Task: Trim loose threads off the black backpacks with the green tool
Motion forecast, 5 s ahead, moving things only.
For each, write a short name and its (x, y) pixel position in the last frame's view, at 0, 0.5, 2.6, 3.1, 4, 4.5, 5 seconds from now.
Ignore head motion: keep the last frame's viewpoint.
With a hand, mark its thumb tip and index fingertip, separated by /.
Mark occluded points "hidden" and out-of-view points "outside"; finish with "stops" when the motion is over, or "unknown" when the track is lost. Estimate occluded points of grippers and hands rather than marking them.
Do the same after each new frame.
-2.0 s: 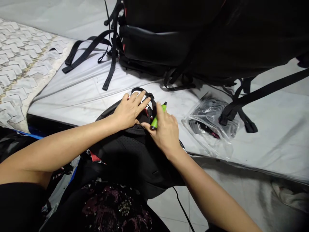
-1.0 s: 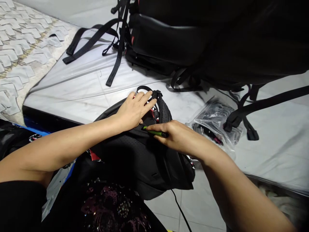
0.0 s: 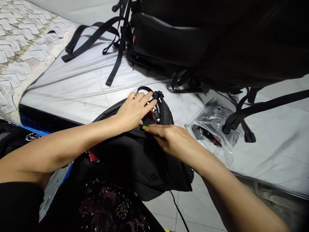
black shark-print backpack: (137, 151) (138, 153) hidden (134, 147) (143, 153) stops
green thread-trimming tool: (147, 129) (148, 131) hidden hidden (141, 127) (141, 130) (130, 127)

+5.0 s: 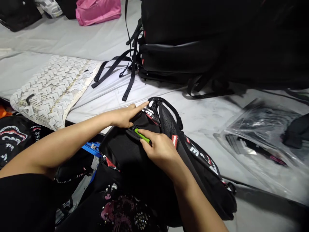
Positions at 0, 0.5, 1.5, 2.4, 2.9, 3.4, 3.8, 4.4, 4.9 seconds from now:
black shark-print backpack: (157, 164) (152, 164) (154, 160) (152, 159) (153, 159) (152, 161) (155, 160) (141, 160) (143, 159)
green thread-trimming tool: (142, 136) (138, 133) (145, 135) (138, 132) (140, 132) (141, 132) (142, 131) outside hidden
left hand: (131, 124)/(146, 102) (130, 124)/(146, 105) (132, 124)/(142, 101) (132, 123)/(142, 104) (132, 123)/(142, 104) (132, 123)/(142, 104) (132, 122)/(141, 104) (134, 121)/(139, 104) (134, 121)/(138, 104)
right hand: (143, 139)/(136, 130) (139, 135)/(135, 128) (143, 136)/(140, 129) (140, 134)/(135, 127) (140, 133)/(135, 127) (139, 133)/(135, 127) (137, 133)/(133, 129) (292, 168)/(308, 164) (244, 146)/(243, 145)

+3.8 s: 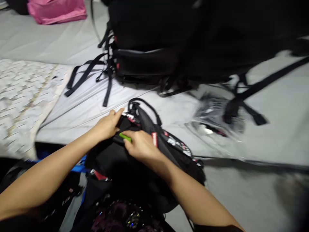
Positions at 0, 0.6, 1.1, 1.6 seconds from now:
black shark-print backpack: (142, 161) (130, 165) (131, 163) (141, 166)
green thread-trimming tool: (126, 137) (243, 151) hidden hidden
right hand: (122, 141)/(117, 136) (225, 141)/(231, 136) (199, 129)/(198, 129) (201, 132)/(199, 129)

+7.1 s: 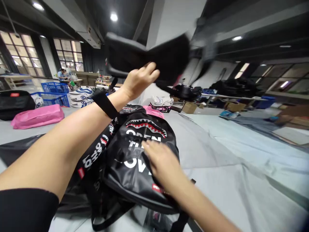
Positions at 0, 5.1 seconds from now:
left hand: (149, 74)/(151, 76) outside

